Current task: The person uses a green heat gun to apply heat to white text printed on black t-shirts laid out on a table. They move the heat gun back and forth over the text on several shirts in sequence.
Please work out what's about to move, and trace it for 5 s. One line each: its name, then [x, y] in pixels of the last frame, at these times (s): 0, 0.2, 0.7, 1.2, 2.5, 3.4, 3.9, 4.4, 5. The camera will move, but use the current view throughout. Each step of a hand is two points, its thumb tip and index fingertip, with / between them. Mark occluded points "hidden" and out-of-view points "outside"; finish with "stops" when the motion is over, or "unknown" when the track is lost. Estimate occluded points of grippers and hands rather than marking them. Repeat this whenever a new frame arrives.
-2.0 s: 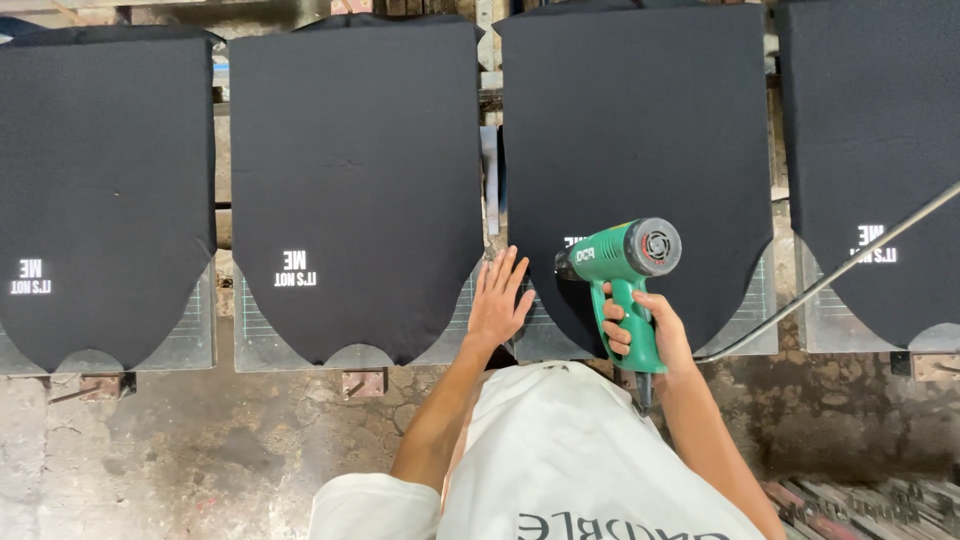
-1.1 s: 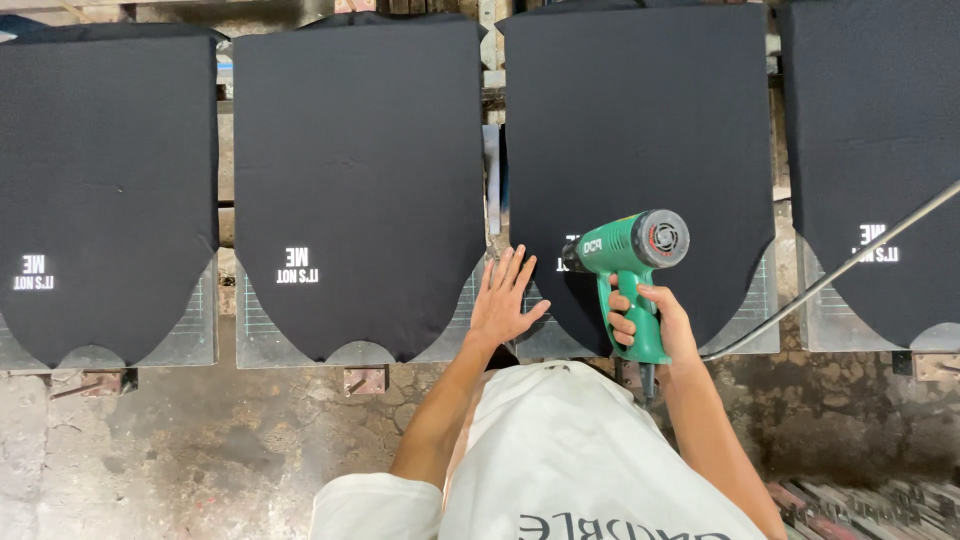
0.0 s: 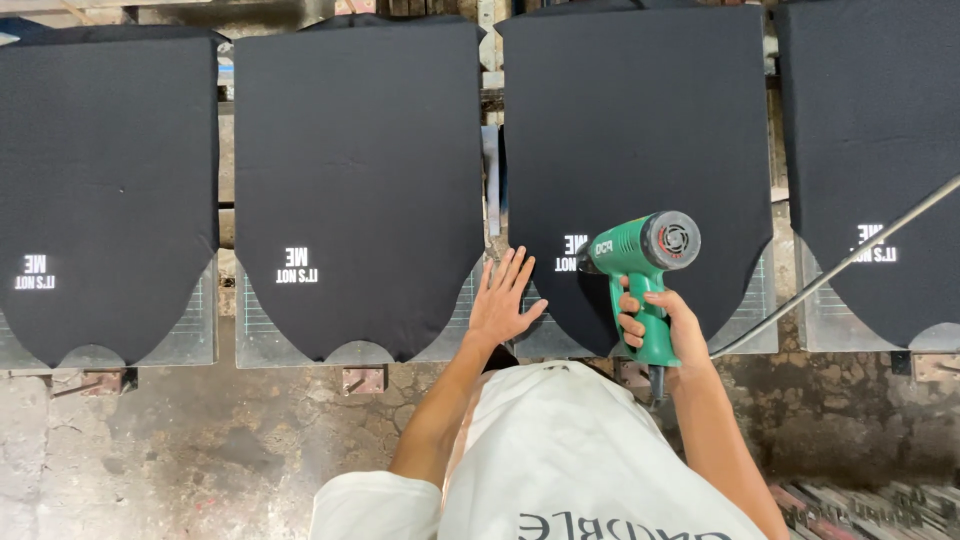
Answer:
green heat gun: [643, 270] [649, 264] [655, 273] [665, 271] [634, 239] [635, 256] [650, 249] [654, 237] [660, 265]
right hand: [643, 294]/[621, 278] [649, 289]/[628, 273] [659, 297]/[636, 281] [668, 296]/[644, 278] [642, 261]/[614, 250] [646, 278]/[617, 267] [662, 268]/[632, 259] [667, 257]/[634, 246] [673, 286]/[640, 274]

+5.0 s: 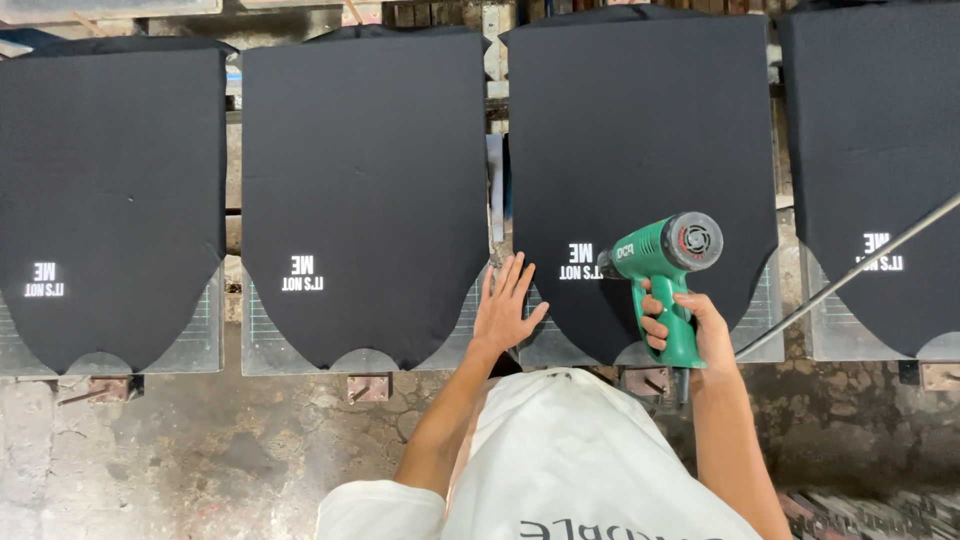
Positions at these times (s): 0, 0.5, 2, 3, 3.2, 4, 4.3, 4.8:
green heat gun: [663, 273] [657, 284] [644, 275] [648, 255] [646, 249] [666, 272] [678, 284] [661, 281]
left hand: [549, 303]/[535, 265] [550, 303]/[535, 265] [552, 307]/[544, 271] [554, 312]/[547, 272] [554, 313]/[547, 273] [557, 314]/[545, 269] [556, 313]/[543, 269] [566, 316]/[551, 266]
right hand: [676, 294]/[642, 282] [672, 306]/[639, 294] [656, 298]/[627, 284] [660, 278]/[628, 264] [659, 272]/[626, 258] [679, 296]/[644, 280] [690, 308]/[656, 291] [675, 306]/[642, 289]

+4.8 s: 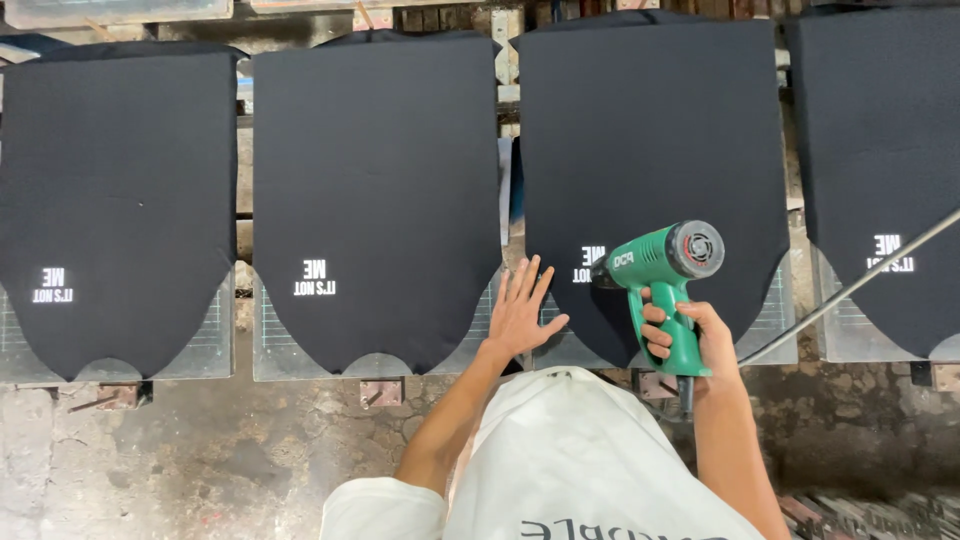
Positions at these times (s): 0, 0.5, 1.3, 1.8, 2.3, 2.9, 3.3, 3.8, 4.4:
green heat gun: [663, 280] [680, 276] [678, 273] [655, 292] [638, 294] [594, 273] [595, 260] [582, 262] [570, 266]
left hand: [568, 316]/[553, 267] [554, 317]/[542, 280] [511, 312]/[498, 275] [498, 303]/[487, 268] [526, 290]/[517, 255] [449, 261]/[435, 232] [448, 271]/[430, 241] [434, 281]/[420, 249] [428, 282]/[415, 252]
right hand: [676, 305]/[643, 289] [695, 299]/[658, 284] [686, 297]/[657, 279] [666, 318]/[634, 298] [639, 322]/[619, 302] [599, 299]/[581, 282] [593, 285]/[578, 268] [579, 290]/[562, 270] [578, 296]/[556, 276]

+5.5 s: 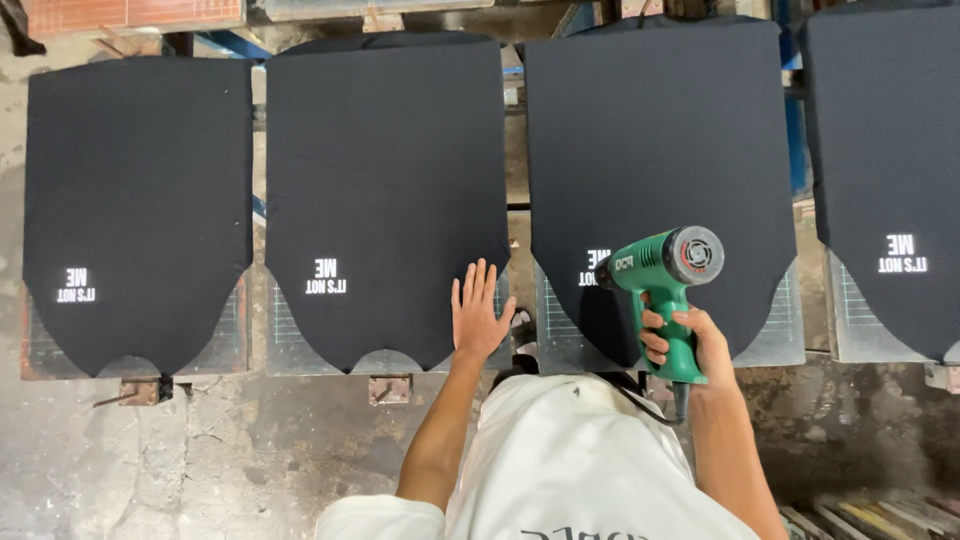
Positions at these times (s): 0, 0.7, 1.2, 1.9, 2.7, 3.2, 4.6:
green heat gun: [663, 287] [656, 289] [652, 298] [664, 283] [654, 279] [642, 276] [625, 280]
left hand: [512, 298]/[494, 266] [514, 299]/[499, 270] [512, 298]/[497, 269] [511, 301]/[497, 272] [503, 304]/[488, 275] [499, 302]/[482, 274] [479, 313]/[465, 284]
right hand: [671, 314]/[652, 295] [669, 317]/[639, 297] [664, 325]/[637, 306] [670, 311]/[646, 287] [662, 304]/[635, 283] [650, 302]/[624, 281] [632, 305]/[611, 290]

